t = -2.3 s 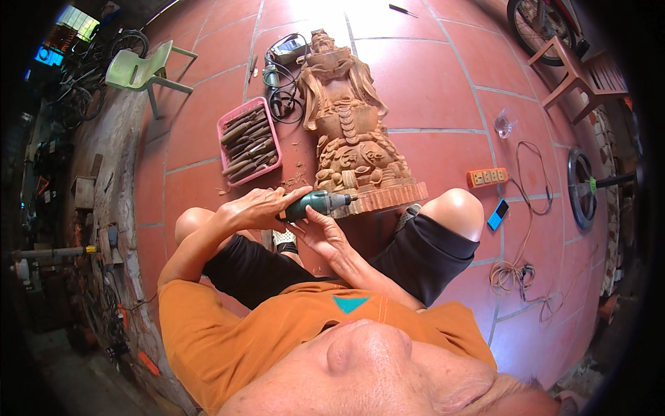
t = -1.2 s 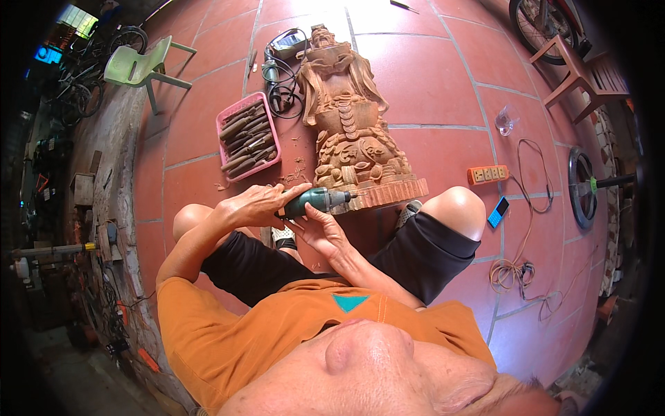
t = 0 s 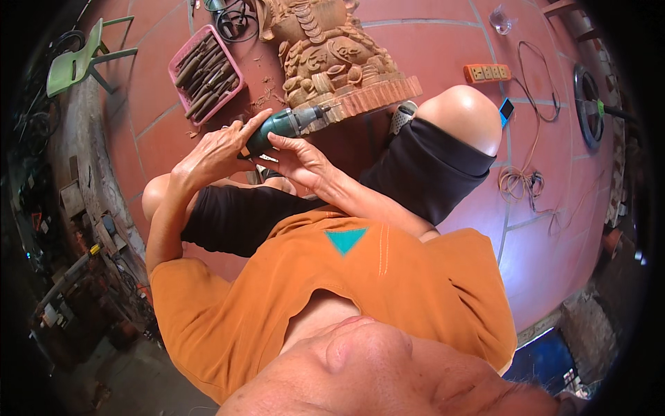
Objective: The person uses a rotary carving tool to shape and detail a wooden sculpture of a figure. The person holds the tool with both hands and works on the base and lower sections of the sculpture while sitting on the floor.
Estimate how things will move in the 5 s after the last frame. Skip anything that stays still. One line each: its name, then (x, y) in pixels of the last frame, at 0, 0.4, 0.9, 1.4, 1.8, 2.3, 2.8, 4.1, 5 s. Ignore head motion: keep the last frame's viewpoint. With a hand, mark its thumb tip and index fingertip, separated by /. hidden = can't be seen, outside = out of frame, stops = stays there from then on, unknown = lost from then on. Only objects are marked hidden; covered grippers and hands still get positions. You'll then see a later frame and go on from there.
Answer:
green rotary carving tool: (279, 128) (278, 126) (280, 126) (280, 120) (279, 118) (277, 119) (279, 116) stops
left hand: (248, 167)/(268, 109) (250, 165)/(268, 110) (256, 167)/(265, 110) (223, 148)/(225, 116) (228, 155)/(230, 122) (235, 149)/(230, 129) (236, 145)/(233, 125) (237, 144)/(241, 122) (239, 145)/(239, 126)
right hand: (270, 136)/(262, 129) (268, 136)/(263, 131) (274, 133)/(269, 128) (291, 115)/(283, 105) (300, 106)/(288, 101) (298, 107)/(285, 102) (299, 105)/(287, 100) (294, 110)/(285, 104) (289, 115)/(282, 106)

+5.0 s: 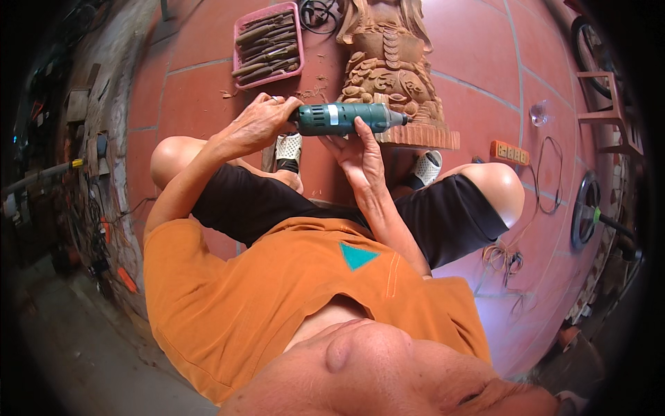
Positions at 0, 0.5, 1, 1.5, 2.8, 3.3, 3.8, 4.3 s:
green rotary carving tool: (346, 119) (343, 119) (337, 128) (335, 131) (343, 134) stops
left hand: (290, 126)/(300, 108) (285, 144)/(307, 103) (297, 160)/(330, 112) (294, 157)/(329, 114) (302, 154)/(340, 117) stops
right hand: (354, 121)/(347, 110) (346, 123)/(342, 107) (325, 135)/(322, 125) (326, 134)/(317, 128) (335, 136)/(332, 128) stops

